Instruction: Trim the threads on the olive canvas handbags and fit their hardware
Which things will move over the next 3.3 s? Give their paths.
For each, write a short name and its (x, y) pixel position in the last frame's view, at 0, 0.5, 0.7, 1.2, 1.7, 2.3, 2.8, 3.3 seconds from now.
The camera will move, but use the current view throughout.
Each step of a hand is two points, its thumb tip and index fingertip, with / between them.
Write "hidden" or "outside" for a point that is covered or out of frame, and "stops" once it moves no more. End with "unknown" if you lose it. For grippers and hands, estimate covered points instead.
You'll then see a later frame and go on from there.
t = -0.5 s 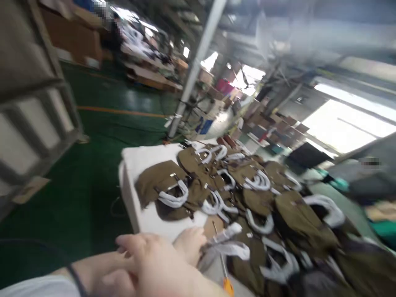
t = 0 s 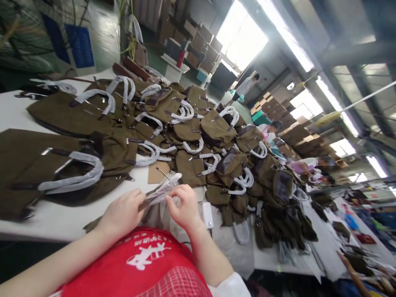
olive canvas handbag: (145, 208) (146, 207) (145, 208) (142, 212) (143, 213) (125, 217) (112, 223) (90, 227)
left hand: (146, 204)/(143, 207) (146, 212)/(140, 198) (146, 210)/(143, 200) (143, 212)/(145, 203) (145, 210)/(144, 206) (122, 216)/(116, 212) (124, 188)/(118, 203) unknown
right hand: (168, 196)/(169, 200) (161, 204)/(162, 201) (152, 208)/(154, 198) (145, 211)/(145, 204) (149, 208)/(148, 209) (170, 196)/(168, 193) (142, 217)/(148, 210) (120, 219)/(123, 207)

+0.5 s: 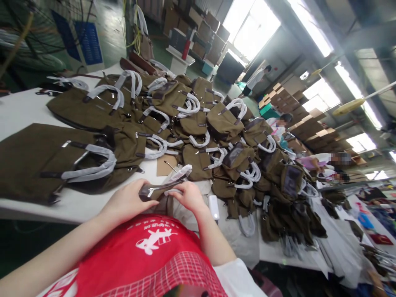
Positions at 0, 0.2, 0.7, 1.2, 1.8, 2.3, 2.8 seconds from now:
olive canvas handbag: (156, 196) (155, 197) (152, 200) (153, 201) (137, 204) (125, 210) (107, 212)
left hand: (156, 201)/(150, 188) (156, 198)/(152, 189) (154, 200)/(154, 193) (155, 198)/(154, 195) (134, 203)/(128, 199) (135, 178)/(130, 192) unknown
right hand: (170, 194)/(171, 192) (161, 197)/(163, 188) (155, 200)/(155, 193) (158, 196)/(158, 198) (177, 187)/(176, 185) (152, 205)/(158, 200) (133, 206)/(135, 195)

